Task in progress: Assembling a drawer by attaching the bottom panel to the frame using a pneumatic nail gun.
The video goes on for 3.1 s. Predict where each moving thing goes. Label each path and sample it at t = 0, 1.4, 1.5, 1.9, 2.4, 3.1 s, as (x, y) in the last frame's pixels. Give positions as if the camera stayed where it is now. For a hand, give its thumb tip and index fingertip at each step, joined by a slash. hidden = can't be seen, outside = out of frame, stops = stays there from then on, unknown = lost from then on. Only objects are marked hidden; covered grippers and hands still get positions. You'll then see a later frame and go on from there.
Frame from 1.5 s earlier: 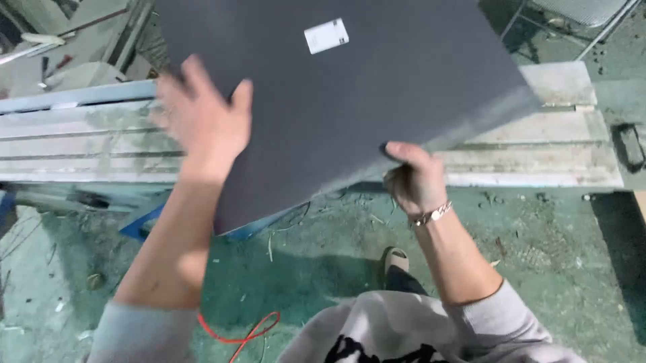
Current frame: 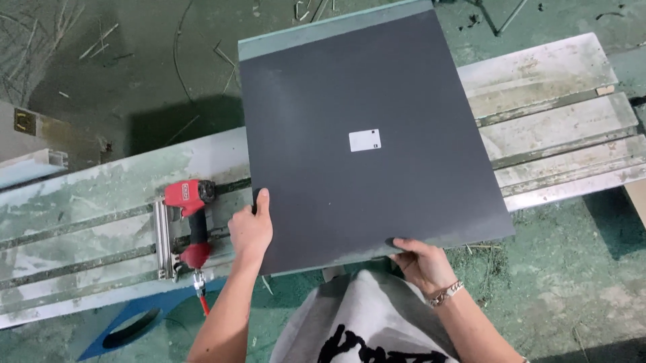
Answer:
dark gray panel with white label: (365, 146) (369, 157) stops
left hand: (262, 190)/(257, 227) (280, 272)/(268, 267) (280, 273)/(269, 265) (280, 273)/(267, 269) (281, 276)/(271, 271) (289, 273)/(266, 262)
right hand: (398, 243)/(399, 241) (485, 248)/(502, 218) (485, 247)/(502, 217) (482, 246)/(500, 218) (485, 244)/(507, 221) (498, 244)/(508, 218)

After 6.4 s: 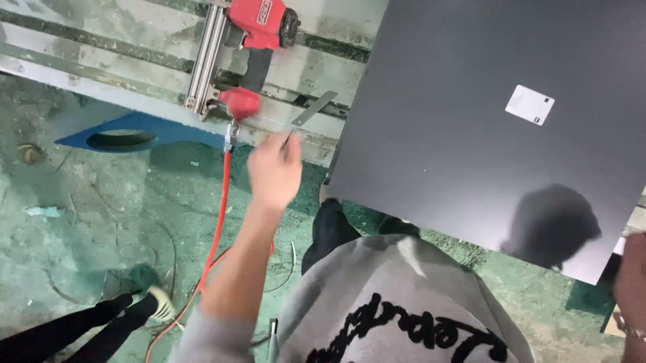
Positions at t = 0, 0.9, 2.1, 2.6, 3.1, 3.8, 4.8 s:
thin metal scraper blade: (314, 108) (322, 203) (355, 215) (367, 216) (421, 258) (562, 290) (318, 177)
left hand: (294, 136)/(295, 148) (324, 203)/(319, 195) (358, 216)/(352, 211) (371, 217)/(364, 213) (423, 259)/(429, 261) (564, 286)/(559, 279) (306, 162)/(307, 161)
right hand: (640, 231)/(638, 265) (414, 158)/(417, 116) (418, 158)/(420, 117) (418, 160)/(420, 118) (439, 159)/(431, 123) (522, 191)/(517, 158) (605, 258)/(608, 235)

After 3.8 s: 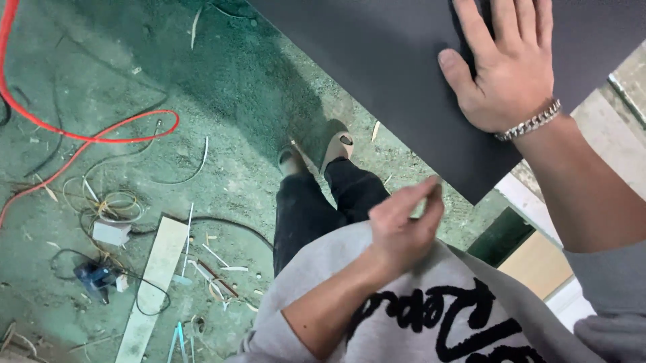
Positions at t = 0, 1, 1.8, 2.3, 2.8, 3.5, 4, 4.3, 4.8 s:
dark gray panel with white label: (474, 50) outside outside stops
thin metal scraper blade: (434, 194) outside outside outside outside outside outside outside outside
left hand: (439, 193)/(436, 179) outside outside outside outside outside outside outside outside
right hand: (442, 47)/outside (496, 175)/(510, 158) outside outside outside outside outside outside outside

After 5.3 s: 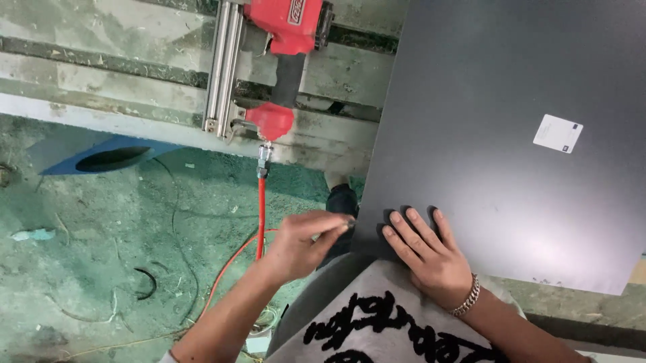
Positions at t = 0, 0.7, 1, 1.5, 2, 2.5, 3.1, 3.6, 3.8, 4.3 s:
dark gray panel with white label: (545, 136) (545, 136) (545, 136) (540, 133) (569, 128) (630, 91) (622, 88) (628, 102) (628, 104) (619, 106)
thin metal scraper blade: (350, 224) (357, 237) (335, 141) (324, 120) stops
left hand: (343, 229)/(348, 228) (344, 240)/(350, 239) (333, 153)/(330, 122) (355, 142)/(349, 153) (361, 164)/(355, 192) (414, 115)/(399, 156) (410, 107)/(384, 110) (402, 202)/(384, 181) (402, 205)/(385, 184) (398, 206)/(384, 189)
right hand: (423, 246)/(385, 229) (427, 246)/(386, 229) (405, 258)/(385, 232) (629, 235)/outside outside/(642, 249) outside outside (626, 276)/outside (627, 270)/outside (629, 264)/outside

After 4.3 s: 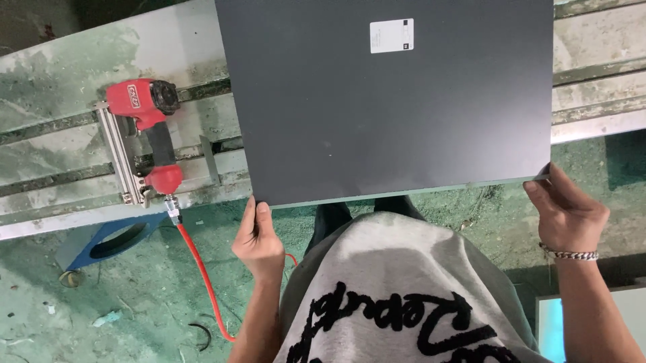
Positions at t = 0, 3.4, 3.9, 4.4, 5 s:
dark gray panel with white label: (392, 58) (376, 41) stops
red pneumatic nail gun: (143, 136) (356, 146) (377, 83) (543, 123) (496, 109)
left hand: (265, 211)/(250, 200) (241, 204)/(243, 199) (246, 208)/(229, 202) (251, 205)/(245, 200) (494, 163)/(481, 179)
right hand: (528, 185)/(552, 167) (386, 187)/(366, 150) (422, 139)/(419, 139) (640, 91)/outside (551, 187)/(580, 144)

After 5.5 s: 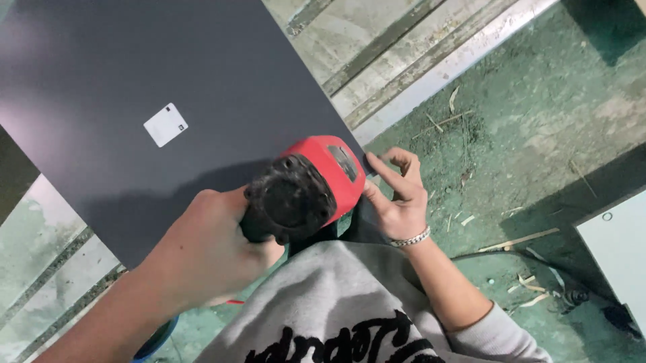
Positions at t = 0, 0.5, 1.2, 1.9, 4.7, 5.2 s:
red pneumatic nail gun: (298, 197) (323, 193) (182, 153) (146, 148) hidden outside
left hand: (259, 243)/(251, 243) (285, 233)/(291, 226) (178, 215)/(161, 221) (208, 170)/(150, 139) (8, 120)/(2, 107) (1, 123)/outside
right hand: (364, 185)/(372, 159) (367, 185)/(378, 165) (362, 160)/(372, 137) (279, 41)/(288, 9) unknown

